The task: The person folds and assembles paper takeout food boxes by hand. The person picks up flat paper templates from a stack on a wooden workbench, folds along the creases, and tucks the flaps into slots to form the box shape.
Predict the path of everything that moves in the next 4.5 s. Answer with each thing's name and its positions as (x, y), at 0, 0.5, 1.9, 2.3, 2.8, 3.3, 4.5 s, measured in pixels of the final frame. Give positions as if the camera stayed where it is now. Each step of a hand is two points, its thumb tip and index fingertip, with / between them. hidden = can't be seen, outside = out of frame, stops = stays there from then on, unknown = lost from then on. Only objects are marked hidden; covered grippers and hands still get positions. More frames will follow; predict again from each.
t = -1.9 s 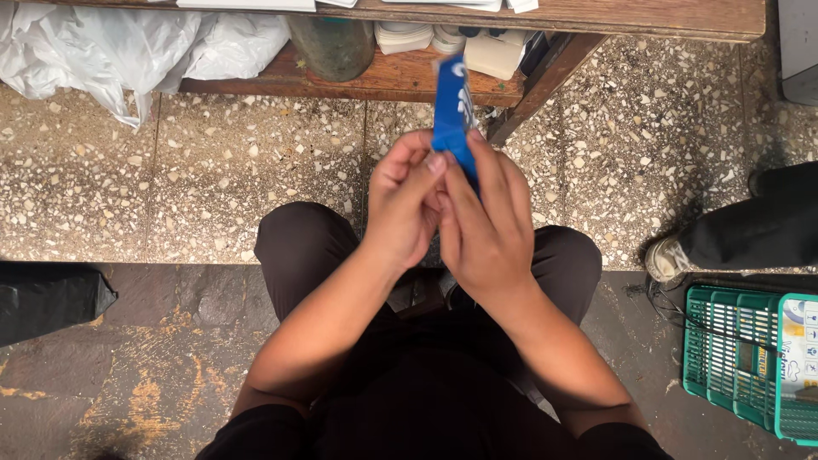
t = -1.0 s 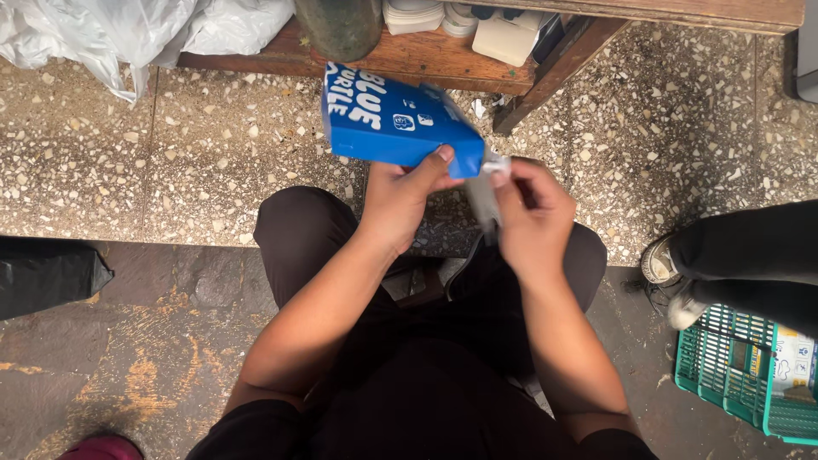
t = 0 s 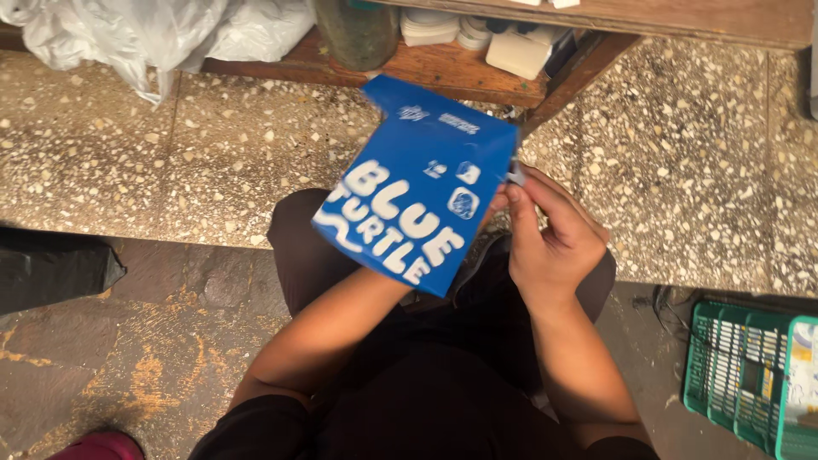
blue Blue Turtle paper takeout box: (415, 185) (509, 197) (523, 203) (523, 201) (531, 192) (537, 180) (464, 251)
left hand: (498, 196)/(497, 172) (469, 213)/(457, 191) (457, 205)/(452, 197) (471, 207)/(474, 207) (486, 222)/(479, 219) (411, 201)/(418, 202) (438, 188)/(433, 185)
right hand: (510, 188)/(517, 173) (517, 169)/(537, 164) (481, 198)/(482, 181) (487, 197)/(487, 182) (485, 187)/(485, 172) (502, 170)/(505, 151) (472, 183)/(468, 175)

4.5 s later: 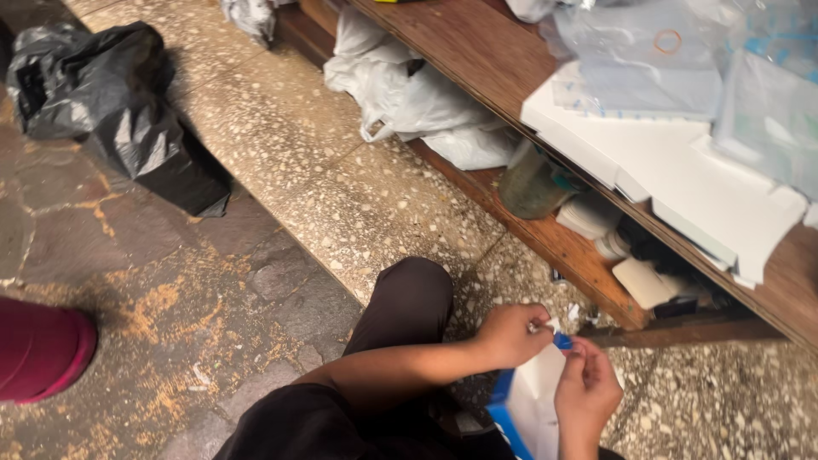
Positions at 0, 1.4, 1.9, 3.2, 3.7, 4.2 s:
blue Blue Turtle paper takeout box: (534, 396) (574, 369) (570, 401) (534, 351) (550, 325) (563, 308)
left hand: (550, 331)/(545, 326) (579, 368)/(576, 353) (548, 336)/(550, 311) (553, 328)/(549, 333) (566, 351)/(567, 348) (569, 351)/(568, 343)
right hand: (576, 348)/(576, 340) (568, 361)/(570, 345) (615, 384)/(652, 392) (562, 367)/(573, 360) (574, 365)/(581, 360) (576, 368)/(588, 360)

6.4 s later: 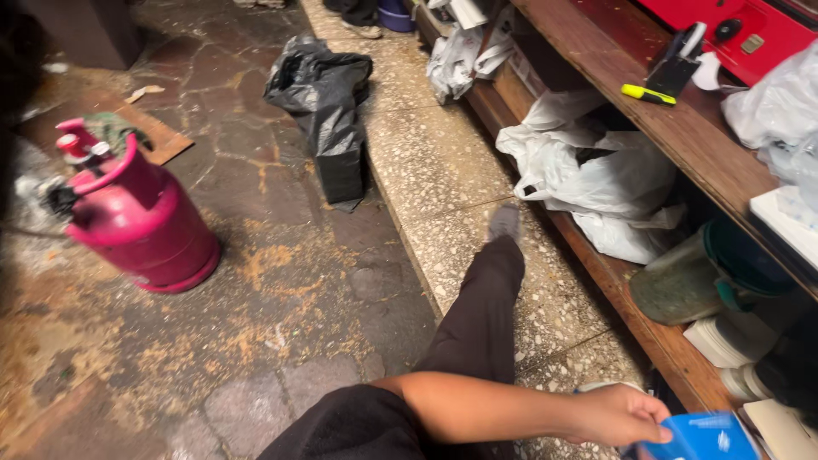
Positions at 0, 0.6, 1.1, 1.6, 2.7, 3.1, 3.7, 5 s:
blue Blue Turtle paper takeout box: (700, 437) outside outside outside hidden outside outside hidden
flat white paper box template: (790, 220) (790, 220) (790, 220) (790, 220) (790, 220) (790, 220) (790, 220) outside
left hand: (661, 437)/(661, 442) outside (600, 437)/(614, 435) (578, 433)/outside outside outside outside outside
right hand: (613, 425)/(657, 422) outside outside outside outside unknown

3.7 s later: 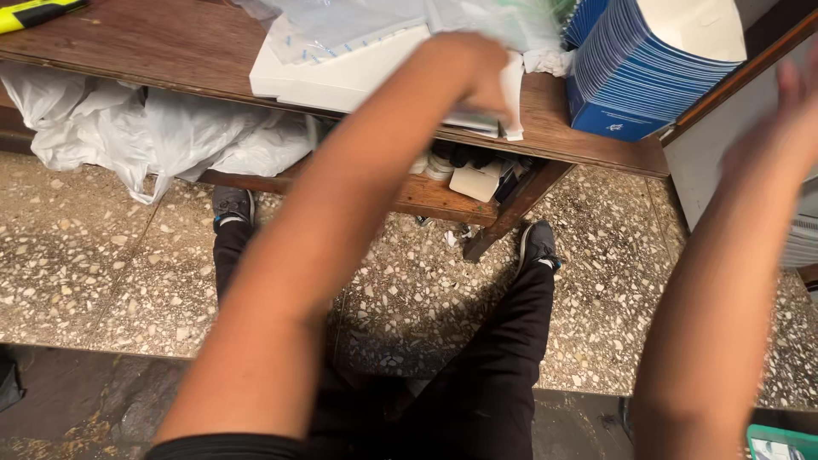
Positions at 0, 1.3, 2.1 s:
flat white paper box template: (364, 77) (383, 101) (390, 105)
left hand: (524, 118)/(507, 59) (468, 122)/(451, 102) (444, 112)/(454, 89)

